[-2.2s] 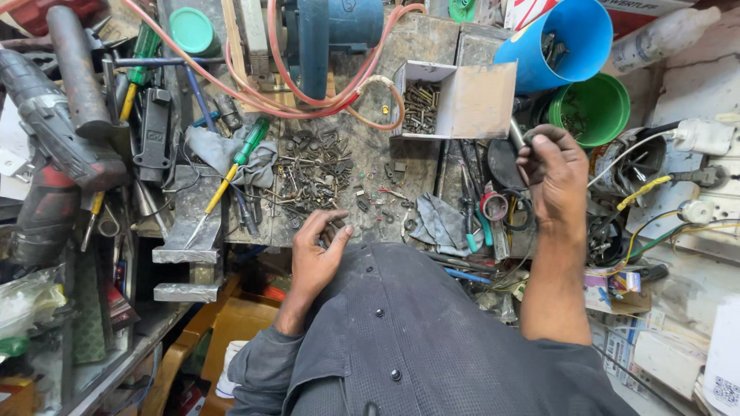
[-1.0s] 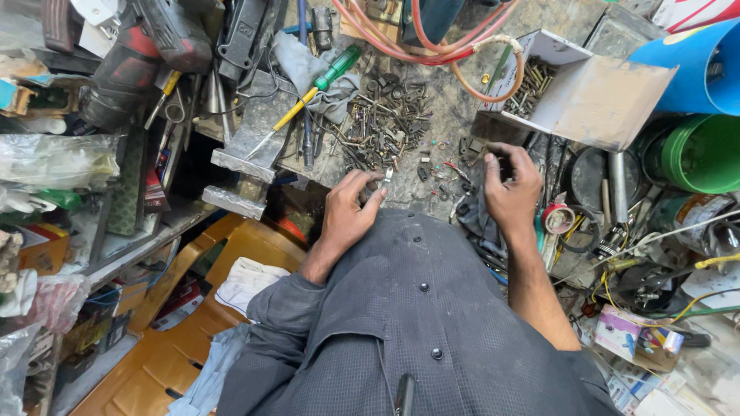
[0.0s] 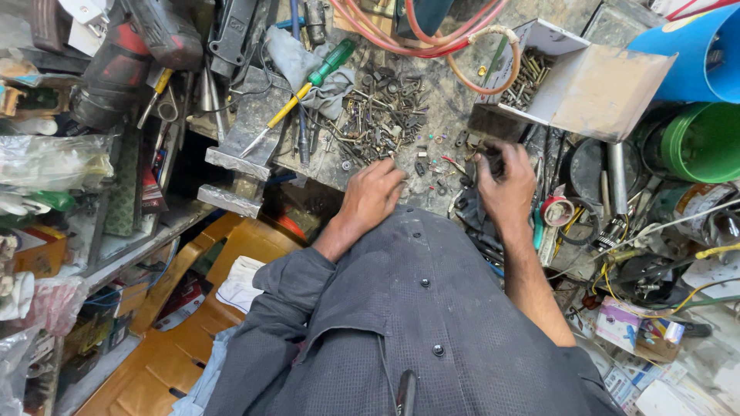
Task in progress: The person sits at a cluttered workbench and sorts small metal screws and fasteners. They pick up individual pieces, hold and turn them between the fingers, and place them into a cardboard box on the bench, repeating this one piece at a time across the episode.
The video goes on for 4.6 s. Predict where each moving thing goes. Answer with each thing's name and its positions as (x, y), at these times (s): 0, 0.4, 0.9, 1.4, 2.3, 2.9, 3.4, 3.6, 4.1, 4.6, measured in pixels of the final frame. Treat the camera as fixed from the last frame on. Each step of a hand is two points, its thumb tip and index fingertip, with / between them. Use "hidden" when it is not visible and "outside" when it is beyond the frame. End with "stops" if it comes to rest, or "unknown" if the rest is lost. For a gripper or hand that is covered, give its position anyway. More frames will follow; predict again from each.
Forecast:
small metal fastener: hidden hidden (437, 161) (414, 181) (413, 192) (418, 192) (549, 128) (682, 145) hidden hidden
left hand: (402, 187)/(402, 178) (408, 189)/(405, 185) (412, 184)/(412, 172) (411, 182)/(413, 179) (409, 183)/(416, 192) (410, 189)/(418, 192) (398, 187)/(408, 183) (388, 188)/(397, 182) (389, 182)/(392, 174) (384, 191)/(384, 179)
right hand: (479, 157)/(491, 145) (437, 160)/(441, 148) (437, 160)/(434, 158) (421, 185)/(420, 179) (418, 201)/(419, 188) (423, 201)/(429, 189) (547, 134)/(560, 133) (673, 149)/(684, 152) (578, 175)/(583, 172) (418, 155)/(418, 139)

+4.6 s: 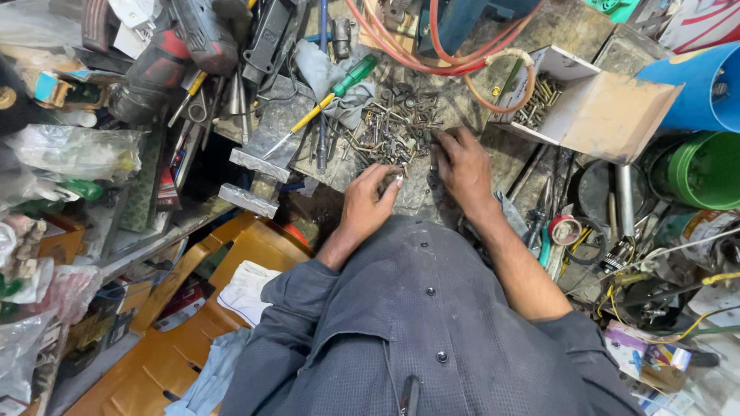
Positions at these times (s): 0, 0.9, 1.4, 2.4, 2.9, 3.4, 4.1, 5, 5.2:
left hand: (398, 182)/(399, 171) (419, 165)/(424, 157) (416, 182)/(414, 174) (404, 193)/(410, 183) (417, 186)/(419, 178) (417, 182)/(419, 179) (417, 185)/(421, 180) (408, 180)/(409, 180) (409, 179)/(412, 179)
right hand: (435, 148)/(436, 132) (446, 136)/(449, 131) (453, 137)/(450, 140) (445, 159)/(445, 152) (471, 162)/(462, 156) (430, 185)/(432, 172) (443, 158)/(443, 146) (440, 153)/(442, 146) (460, 154)/(458, 152)

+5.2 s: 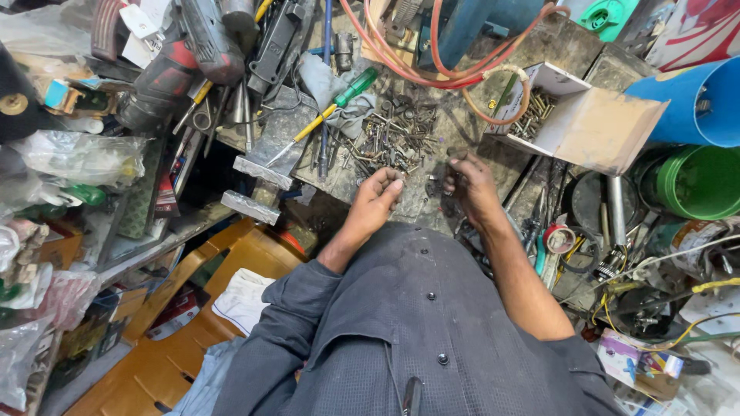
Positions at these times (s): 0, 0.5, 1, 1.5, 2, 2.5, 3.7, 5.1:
bunch of small screws and washers: hidden hidden hidden hidden (474, 176) (458, 184) hidden hidden
left hand: (400, 182)/(404, 182) (401, 183)/(407, 182) (399, 184)/(403, 186) (397, 184)/(401, 185) (421, 190)/(423, 190) (411, 156)/(446, 164) (389, 191)/(401, 186) (361, 226)/(367, 216)
right hand: (450, 157)/(449, 155) (422, 168)/(425, 151) (429, 160)/(427, 152) (427, 167)/(429, 158) (478, 163)/(472, 175) (476, 166)/(465, 172) (714, 189)/(733, 166) (480, 178)/(477, 167)

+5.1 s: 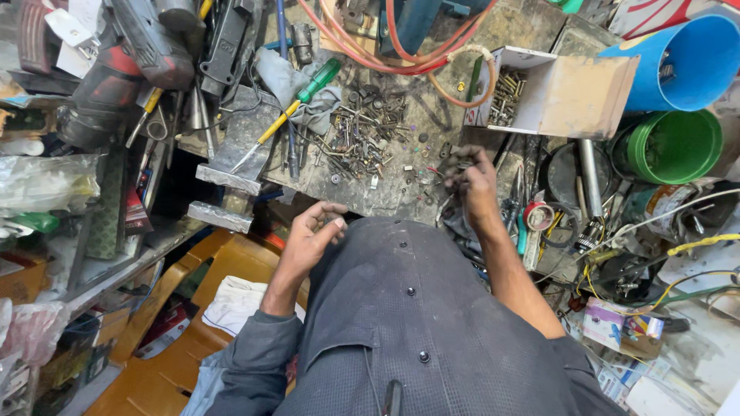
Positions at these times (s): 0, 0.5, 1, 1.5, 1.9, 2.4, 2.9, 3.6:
bunch of small dark metal pieces: hidden hidden hidden hidden hidden hidden (405, 182) (380, 199)
left hand: (341, 222)/(346, 211) (392, 207)/(394, 193) (402, 198)/(403, 189) (405, 195)/(405, 187) (417, 200)/(419, 191) (428, 201)/(427, 195) (429, 181)/(429, 183) (377, 177)/(399, 183)
right hand: (458, 161)/(455, 150) (457, 160)/(462, 158) (463, 185)/(468, 180) (456, 198)/(461, 190) (451, 203)/(456, 194) (467, 164)/(467, 153) (458, 161)/(457, 162) (425, 162)/(424, 147)

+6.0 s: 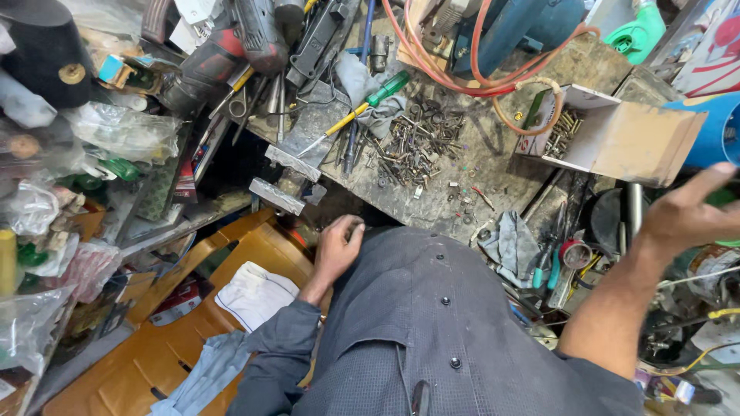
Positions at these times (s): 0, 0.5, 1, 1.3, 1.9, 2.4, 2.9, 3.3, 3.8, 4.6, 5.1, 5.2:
left hand: (364, 222)/(363, 216) (387, 183)/(398, 160) (375, 189)/(377, 171) (393, 195)/(395, 179) (438, 189)/(430, 181) (446, 191)/(445, 183) (460, 202)/(458, 169) (463, 212)/(469, 187) (419, 185)/(417, 172) (424, 192)/(422, 180) stops

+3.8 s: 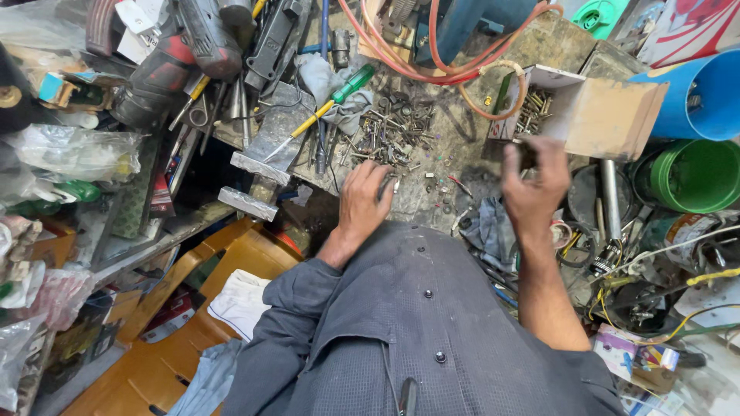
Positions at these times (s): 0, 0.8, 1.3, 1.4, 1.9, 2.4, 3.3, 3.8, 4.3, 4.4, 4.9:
small whitish part: hidden hidden hidden hidden hidden hidden hidden (681, 141) (704, 115) stops
left hand: (393, 181)/(389, 168) (399, 187)/(396, 175) (397, 189)/(394, 178) (396, 190)/(394, 179) (394, 189)/(390, 177) (400, 168)/(405, 143) (403, 180)/(404, 162) (400, 178)/(403, 169) (396, 180)/(399, 160) (396, 178)/(400, 159) (401, 178)/(400, 171)
right hand: (507, 150)/(518, 137) (473, 168)/(476, 163) (449, 157)/(450, 147) (436, 156)/(438, 144) (467, 161)/(473, 153) (504, 148)/(512, 140) (422, 186)/(430, 163) (655, 143)/(686, 141) (559, 146)/(567, 138) (471, 161)/(474, 152) (427, 172)/(435, 164)

